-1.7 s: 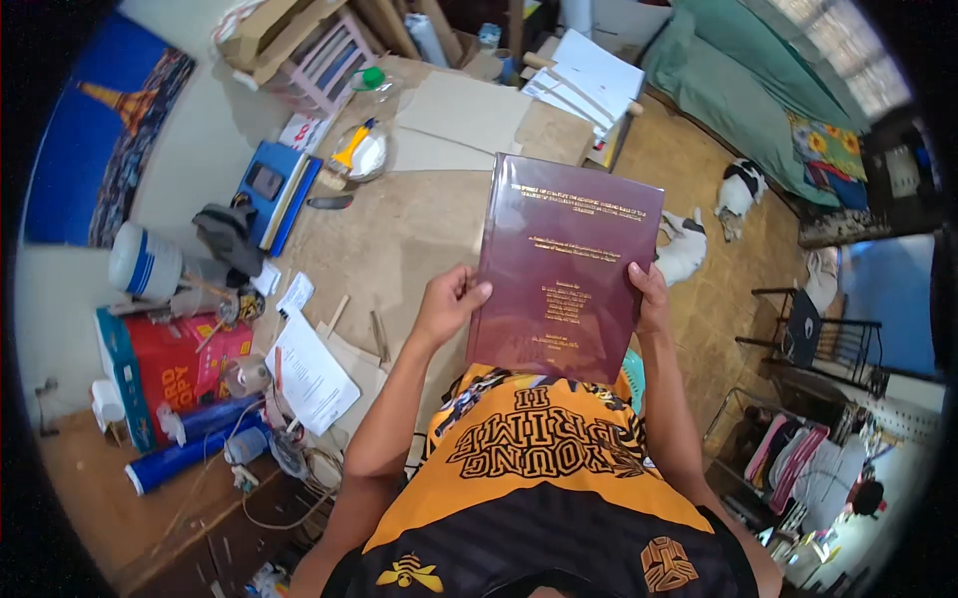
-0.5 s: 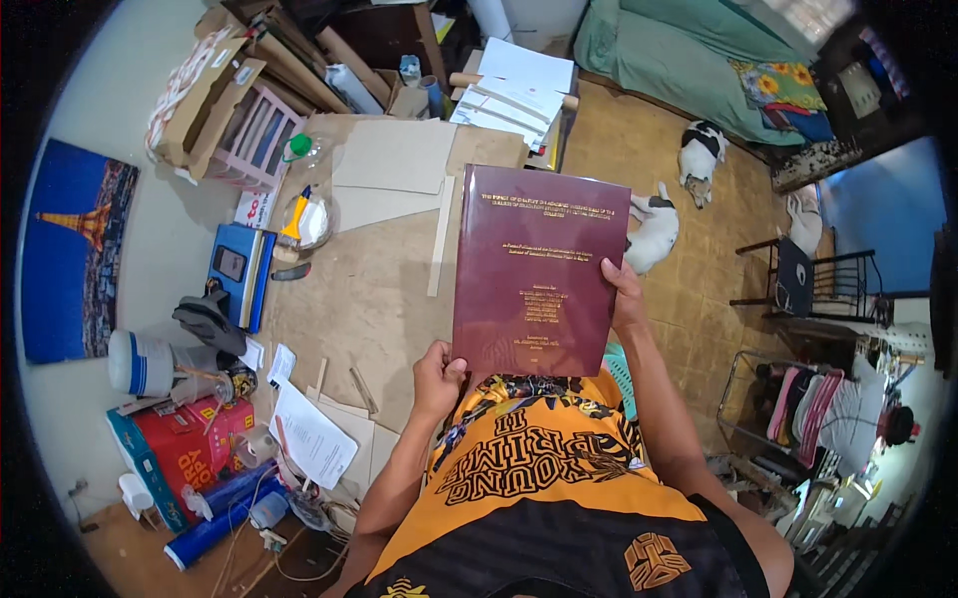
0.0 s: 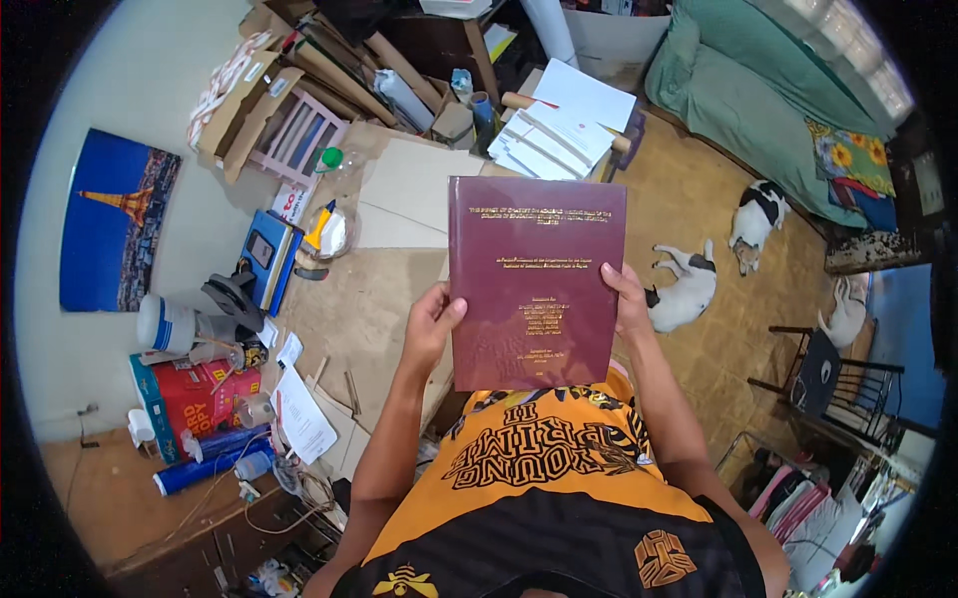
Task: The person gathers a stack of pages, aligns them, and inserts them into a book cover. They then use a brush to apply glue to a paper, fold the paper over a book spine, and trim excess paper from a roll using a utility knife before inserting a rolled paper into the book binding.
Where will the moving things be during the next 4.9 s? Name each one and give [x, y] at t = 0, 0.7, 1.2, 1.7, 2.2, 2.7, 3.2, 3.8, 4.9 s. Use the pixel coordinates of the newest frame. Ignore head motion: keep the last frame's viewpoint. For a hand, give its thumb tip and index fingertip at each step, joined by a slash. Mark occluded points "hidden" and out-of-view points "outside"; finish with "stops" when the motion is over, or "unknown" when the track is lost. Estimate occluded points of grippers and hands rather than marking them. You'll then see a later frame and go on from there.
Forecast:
maroon hardbound book: [536, 284] [566, 247] [654, 214] [624, 114] [602, 114] [591, 102] [593, 94] stops
roll of brown-backed orange paper: [564, 121] [564, 121] [564, 121] [564, 121] [564, 121] [564, 121] [564, 121] [561, 113] [465, 278]
left hand: [463, 301]/[468, 298] [499, 256]/[504, 262] [519, 294]/[517, 291] [550, 307]/[541, 307] [573, 299]/[570, 309] [574, 249]/[570, 255] [597, 262]/[589, 270] [592, 261]/[585, 266] [455, 339]/[440, 322]
right hand: [606, 267]/[586, 255] [624, 221]/[605, 218] [688, 192]/[683, 188] [633, 118]/[625, 115] [597, 117]/[592, 119] [584, 129]/[581, 128] [553, 130]/[553, 126] [563, 121]/[561, 115] [498, 310]/[474, 312]

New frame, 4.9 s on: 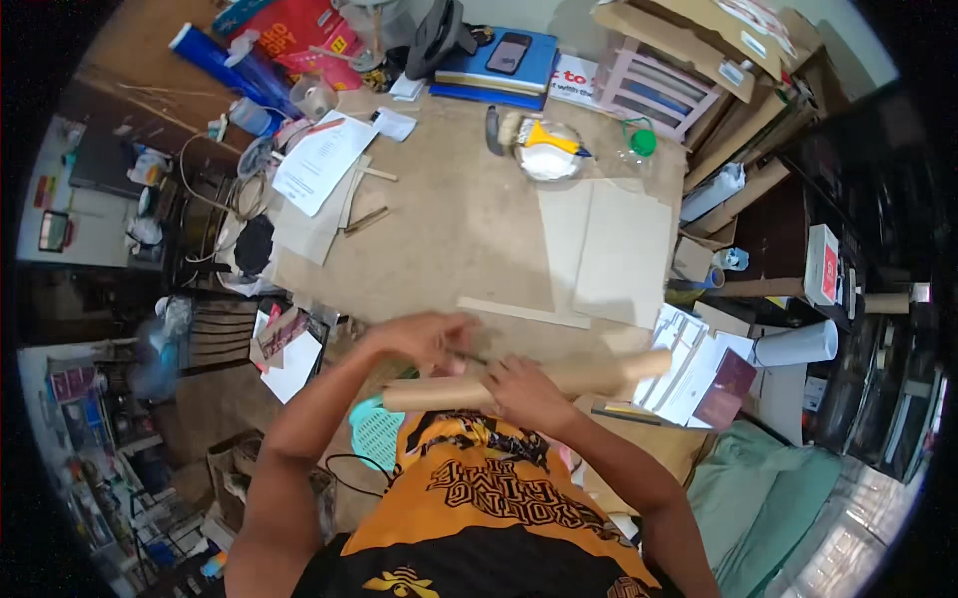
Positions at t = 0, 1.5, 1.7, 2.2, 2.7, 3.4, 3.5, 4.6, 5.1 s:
roll of brown-backed orange paper: [527, 381] [437, 227] [437, 227] [437, 227] [437, 227] [437, 227] [437, 227] [431, 228] [441, 236]
stack of grey cardboard sheets: [606, 250] [610, 260] [626, 271] [613, 272] [631, 296] [727, 14] [731, 12] [720, 10] [720, 10]
bowl of white glue: [548, 152] [548, 152] [548, 152] [548, 152] [548, 152] [548, 152] [548, 152] [581, 127] [579, 128]
yellow-handled brush: [545, 138] [545, 138] [545, 138] [545, 138] [545, 138] [545, 138] [545, 138] [568, 107] [566, 109]
left hand: [459, 372]/[474, 335] [577, 296]/[557, 284] [585, 303]/[561, 289] [566, 300]/[556, 290] [549, 296]/[547, 304] [534, 317]/[531, 314] [519, 312]/[521, 309] [431, 292]/[411, 268] [447, 290]/[426, 269]
right hand: [498, 400]/[492, 375] [638, 312]/[659, 306] [651, 313]/[657, 309] [649, 303]/[658, 293] [662, 348]/[677, 323] [729, 38]/[738, 51] [725, 28]/[722, 37] [568, 174]/[567, 154] [529, 344]/[537, 338]

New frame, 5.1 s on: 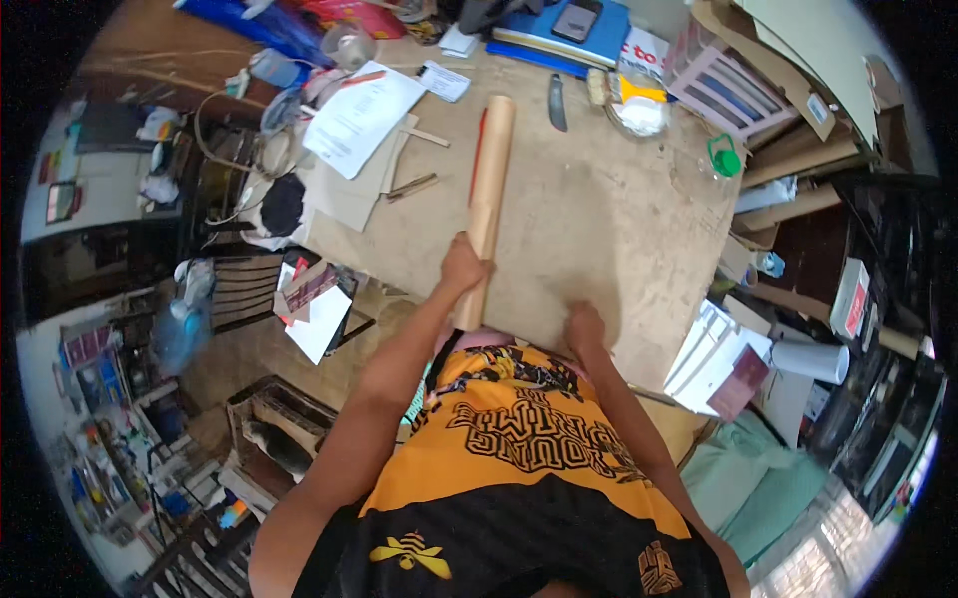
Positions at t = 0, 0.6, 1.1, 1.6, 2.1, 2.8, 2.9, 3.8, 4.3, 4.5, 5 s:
roll of brown-backed orange paper: [485, 212] [548, 220] stops
long cardboard strip: [559, 288] [559, 263] [521, 242] [409, 191] [462, 143] [565, 231] [564, 234] [568, 251] [566, 252] [566, 249] [550, 234]
small cardboard offcut strips: [428, 136] [428, 136] [428, 136] [428, 136] [438, 140] [425, 76] [432, 71] outside outside outside outside
left hand: [489, 265]/[466, 241] [512, 269]/[493, 243] [363, 185]/[367, 193] [347, 179]/[339, 185] [429, 146]/[434, 145] [461, 79]/[467, 74] [463, 77]/[471, 72] outside outside outside outside
right hand: [565, 321]/[573, 315] [559, 248]/[558, 251] [541, 256]/[543, 254] [424, 180]/[426, 179] [488, 157]/[490, 163] [589, 262]/[580, 270] [589, 265]/[579, 273] [593, 274]/[580, 282] [596, 278]/[583, 289] [594, 277]/[581, 286] [574, 255]/[567, 259]

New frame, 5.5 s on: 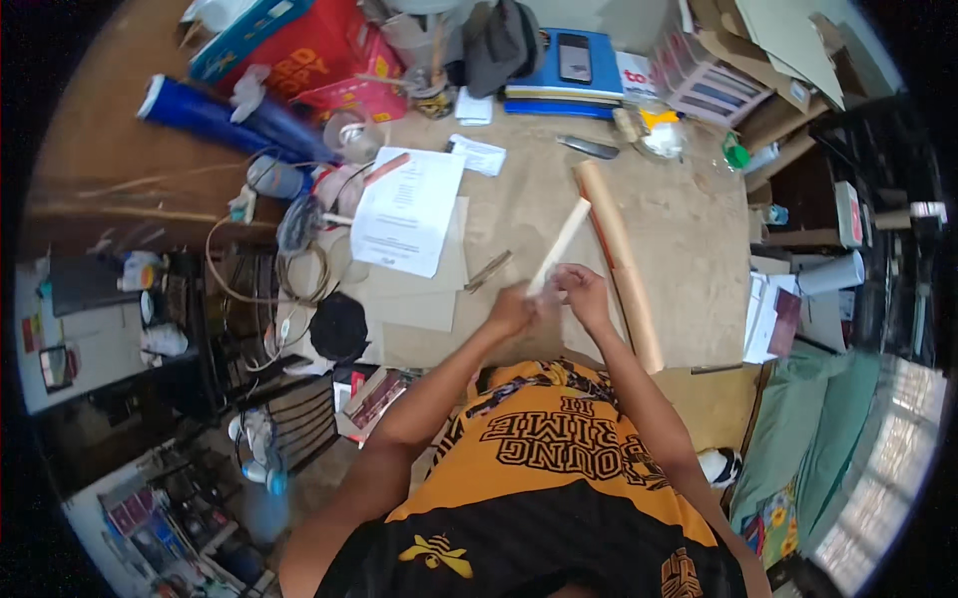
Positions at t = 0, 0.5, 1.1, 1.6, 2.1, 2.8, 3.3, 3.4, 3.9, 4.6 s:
roll of brown-backed orange paper: [621, 265] [612, 252] [626, 302] [632, 264] [637, 261] [627, 186] [653, 209] stops
long cardboard strip: [549, 263] [380, 223] stops
utility knife: [588, 147] [588, 147] [588, 147] [588, 147] [588, 147] [588, 147] [566, 163] [557, 168] [607, 221] [631, 222]
left hand: [530, 293]/[528, 292] [432, 264]/[415, 246] [576, 320]/[579, 293] [569, 287]/[568, 264] [588, 334]/[588, 286] [587, 190]/[579, 174] [566, 149]/[543, 159] [559, 155]/[547, 165] [596, 223]/[599, 223] [618, 226]/[601, 239]
right hand: [563, 278]/[562, 273] [626, 306]/[641, 277] [661, 307]/[651, 283] [662, 302]/[660, 283] [666, 283]/[669, 245] [667, 280]/[669, 239] [674, 272]/[672, 246] [675, 270]/[671, 247] [673, 260]/[672, 237] [678, 264]/[685, 219]

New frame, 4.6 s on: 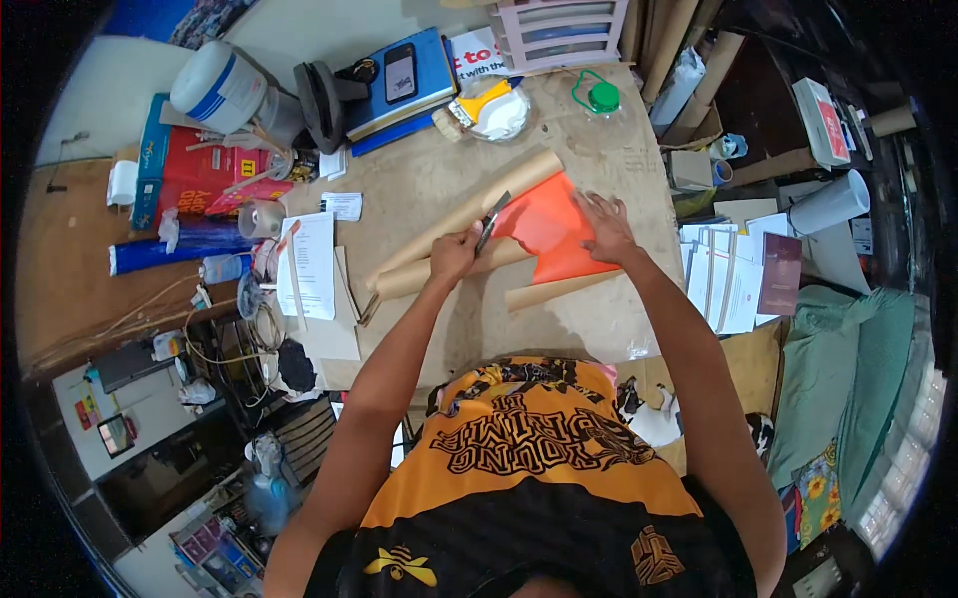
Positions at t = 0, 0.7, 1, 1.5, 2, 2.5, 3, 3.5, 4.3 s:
utility knife: [488, 224] [515, 261] [556, 238] [563, 233] [563, 232] [540, 245] [511, 265] [475, 287] [392, 340]
left hand: [481, 230]/[472, 246] [512, 278]/[516, 264] [551, 251]/[550, 239] [551, 249]/[551, 236] [555, 245]/[552, 235] [530, 258]/[529, 248] [509, 285]/[508, 260] [465, 301]/[471, 283] [391, 353]/[391, 343]
right hand: [585, 246]/[576, 194] [593, 242]/[583, 191] [601, 238]/[585, 187] [599, 237]/[574, 201] [593, 232]/[574, 200] [593, 232]/[576, 201] [593, 230]/[575, 199] [597, 228]/[578, 198] [601, 226]/[580, 196]

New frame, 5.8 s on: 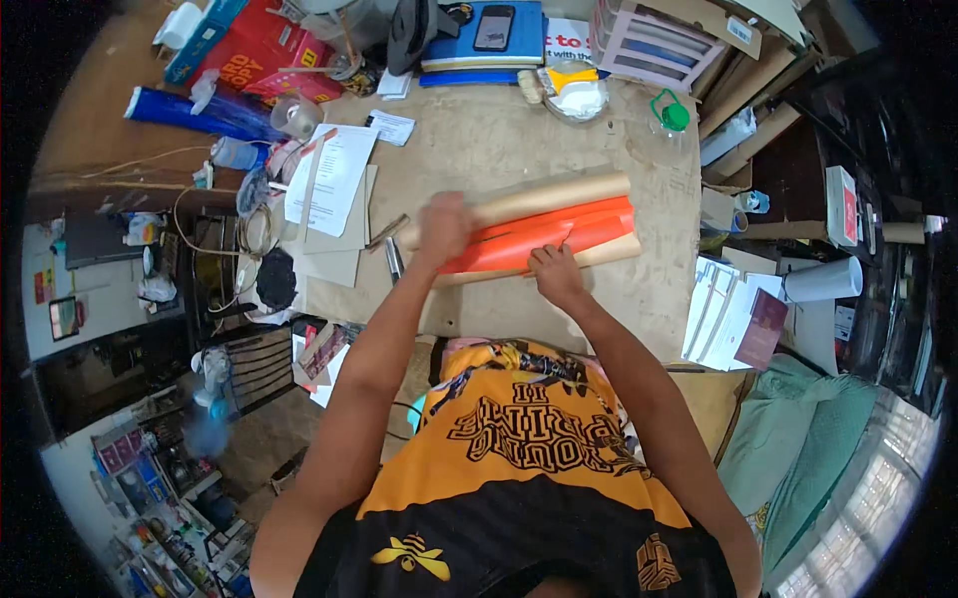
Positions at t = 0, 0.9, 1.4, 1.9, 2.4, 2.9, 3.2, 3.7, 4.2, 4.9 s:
piece of brown-backed orange paper: [536, 247] [560, 292] [500, 324] [529, 291] [566, 212] [563, 260] [517, 286] [556, 272] [606, 327] [750, 462]
left hand: [468, 219]/[459, 199] [527, 293]/[526, 256] [502, 340]/[523, 295] [505, 296]/[521, 255] [567, 282]/[557, 277] [530, 328]/[537, 281] [492, 323]/[513, 277] [519, 309]/[526, 284] [591, 318]/[595, 290] [752, 465]/[760, 446]
right hand: [539, 270]/[536, 264] [574, 300]/[586, 287] [569, 290]/[571, 281] [669, 225]/[662, 220] [616, 219]/[597, 204] [663, 214]/[618, 178] [642, 184]/[618, 165] [547, 311]/[555, 299] [593, 405]/[606, 387] [737, 473]/[750, 453]

